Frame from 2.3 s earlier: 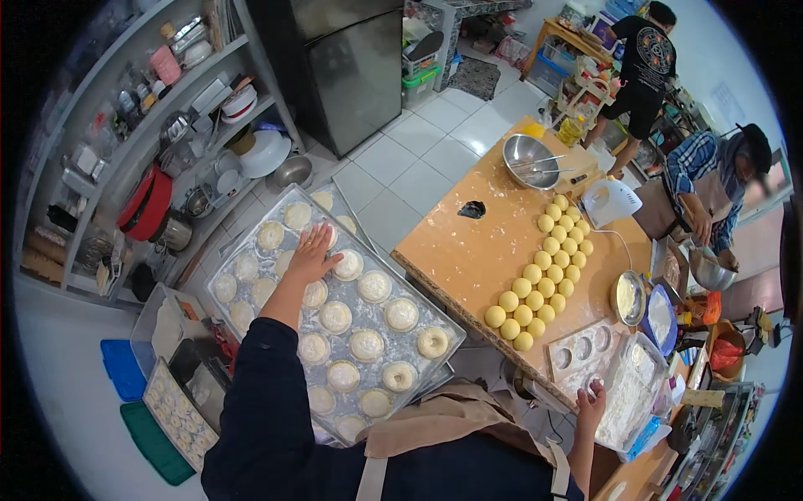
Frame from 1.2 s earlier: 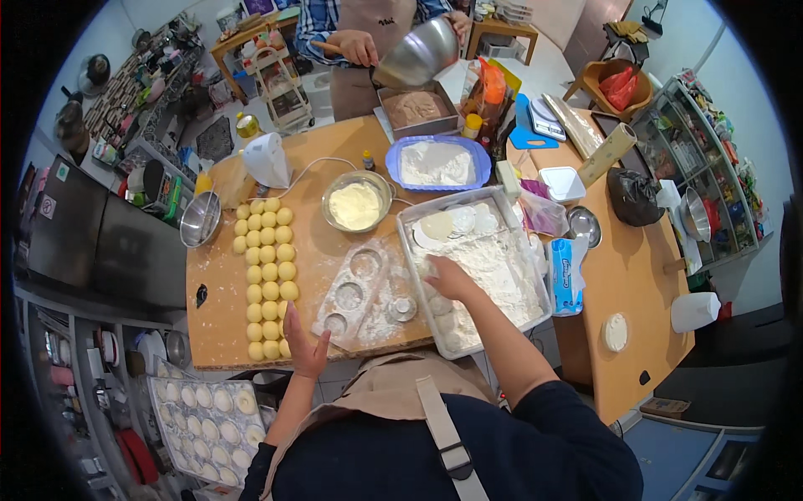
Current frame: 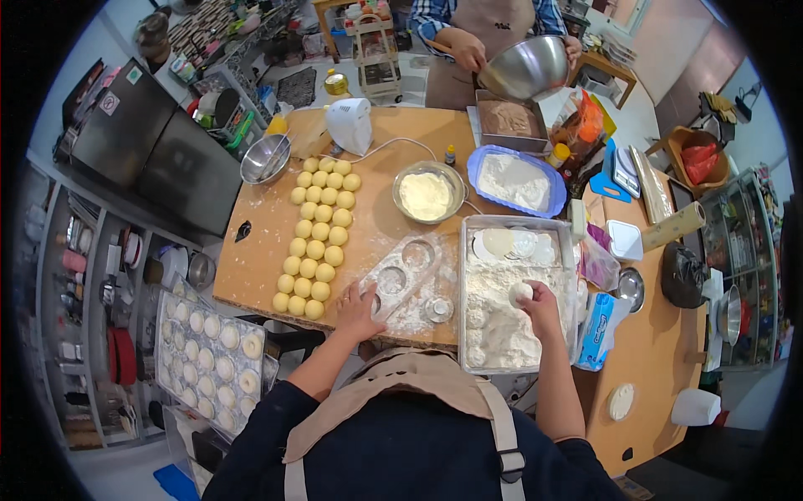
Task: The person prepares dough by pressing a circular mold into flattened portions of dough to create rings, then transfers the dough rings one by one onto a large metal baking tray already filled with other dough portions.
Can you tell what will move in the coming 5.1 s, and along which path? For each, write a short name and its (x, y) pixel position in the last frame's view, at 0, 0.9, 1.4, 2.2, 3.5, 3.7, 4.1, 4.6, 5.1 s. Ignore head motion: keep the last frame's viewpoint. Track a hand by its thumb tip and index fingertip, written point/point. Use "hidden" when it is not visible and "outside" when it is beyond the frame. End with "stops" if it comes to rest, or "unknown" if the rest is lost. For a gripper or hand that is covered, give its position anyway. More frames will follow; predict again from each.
small round dough press: (439, 309) (442, 308) (399, 283) (394, 288) stops
floured dough portion: (521, 294) (395, 285) stops
right hand: (513, 304)/(516, 287) (445, 312)/(446, 297) (408, 294)/(407, 282) (404, 297)/(400, 285) (405, 293)/(401, 283) stops

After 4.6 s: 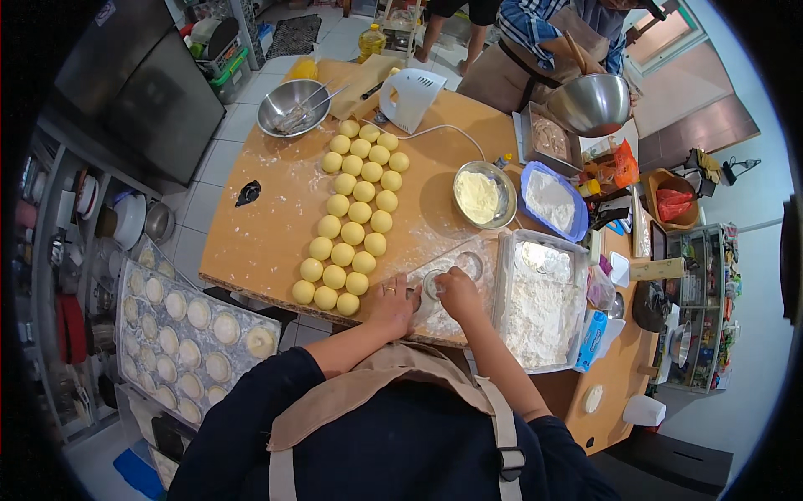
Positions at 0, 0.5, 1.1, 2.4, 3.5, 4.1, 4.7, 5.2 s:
clear plastic three-hole mold: (439, 282) (439, 283) (439, 282) (381, 317) (439, 286) stops
small round dough press: (435, 286) (433, 285) (463, 318) (471, 317) stops
floured dough portion: (434, 282) (434, 282) (434, 282) (432, 287) (276, 332) (162, 332) (162, 320) (154, 324)
left hand: (411, 330)/(420, 284) (412, 329)/(420, 283) (413, 326)/(413, 283) (386, 366)/(355, 340) (272, 332)/(269, 318) (163, 332)/(160, 325) (162, 320)/(158, 315) (179, 327)/(155, 314)
right hand: (444, 290)/(438, 281) (440, 287)/(435, 279) (467, 322)/(464, 311) (439, 288)/(439, 276) (281, 330)/(277, 318) (164, 327)/(163, 318) (166, 316)/(165, 308) (177, 296)/(172, 283)

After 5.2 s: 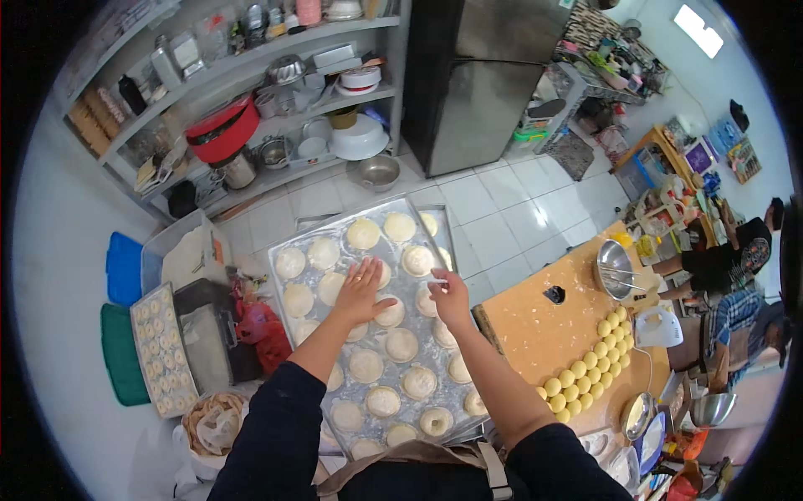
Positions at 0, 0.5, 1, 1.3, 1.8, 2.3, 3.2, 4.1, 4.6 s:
clear plastic three-hole mold: (600, 445) (600, 445) (600, 445) (600, 445) (600, 445) (585, 449) stops
small round dough press: (574, 479) (574, 479) (574, 479) (574, 479) (574, 479) (574, 479) (574, 479) (580, 448) (577, 448)
floured dough portion: hidden hidden hidden hidden (578, 497) outside (566, 444) (566, 444) hidden
left hand: (395, 302)/(379, 262) (382, 291)/(368, 251) (491, 370)/(498, 327) (544, 431)/(569, 406) (549, 458)/(575, 435) (540, 455)/(569, 428) (536, 459)/(564, 432) stops
right hand: (429, 284)/(434, 270) (491, 360)/(495, 348) (586, 472)/(596, 468) (583, 489)/(593, 483) (574, 500)/(582, 491) outside/(584, 498) (573, 461)/(580, 451) (570, 454)/(573, 447) (571, 452)/(571, 446)

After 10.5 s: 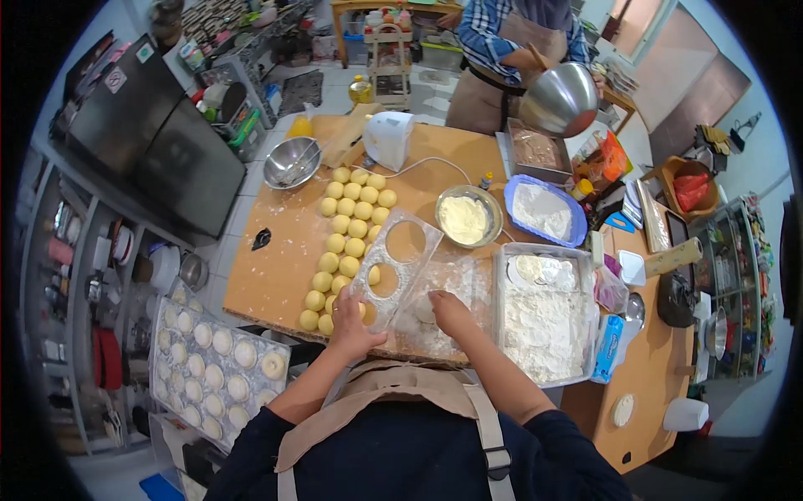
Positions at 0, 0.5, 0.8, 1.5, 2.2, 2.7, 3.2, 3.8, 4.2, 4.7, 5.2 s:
clear plastic three-hole mold: (385, 276) (389, 294) (413, 304) (422, 305) stops
floured dough portion: (425, 309) (439, 309) (466, 307) (327, 352) (181, 379) (184, 379) (177, 380) stops
left hand: (382, 336)/(361, 297) (393, 350)/(370, 317) (416, 353)/(392, 320) (327, 342)/(330, 332) (181, 373)/(180, 370) (186, 373)/(186, 370) (195, 383)/(176, 368) (199, 386)/(179, 372) (200, 385)/(180, 369) (200, 375)/(177, 357) (207, 360)/(185, 342)
right hand: (437, 307)/(431, 298) (441, 318)/(443, 307) (465, 307)/(460, 296) (341, 351)/(336, 333) (363, 337)/(366, 318) (374, 345)/(380, 327) (376, 345)/(380, 327) (380, 348)/(383, 331) (378, 351)/(383, 334) (381, 351)/(385, 334) (388, 355)/(392, 339)

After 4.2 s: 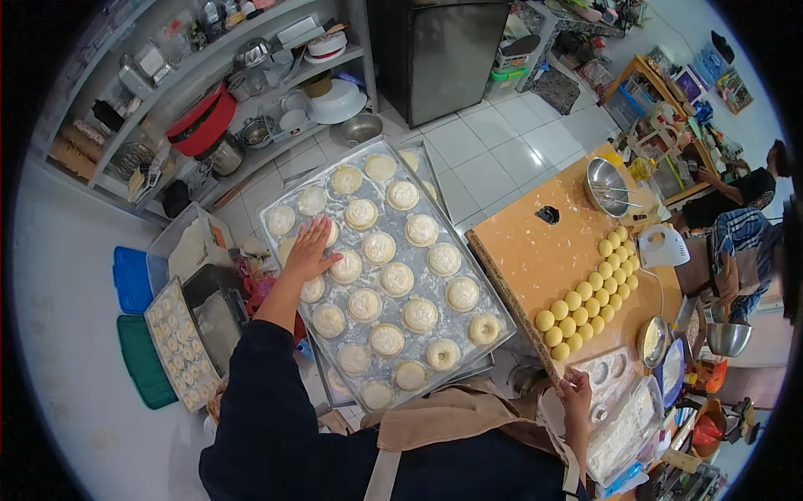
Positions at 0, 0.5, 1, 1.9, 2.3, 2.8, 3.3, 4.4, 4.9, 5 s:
floured dough portion: hidden hidden hidden hidden hidden hidden hidden (615, 419) (589, 373) (590, 373)
left hand: (341, 257)/(328, 220) (359, 251)/(348, 210) (380, 244)/(367, 204) (417, 224)/(405, 183) unknown
right hand: (561, 381)/(569, 371) (562, 382)/(569, 371) (562, 388)/(569, 378) (562, 397)/(570, 387) (564, 393)/(571, 383) (625, 446)/(634, 456) (593, 424)/(603, 415) (614, 421)/(617, 410) (585, 376)/(592, 364) (590, 387)/(597, 377)

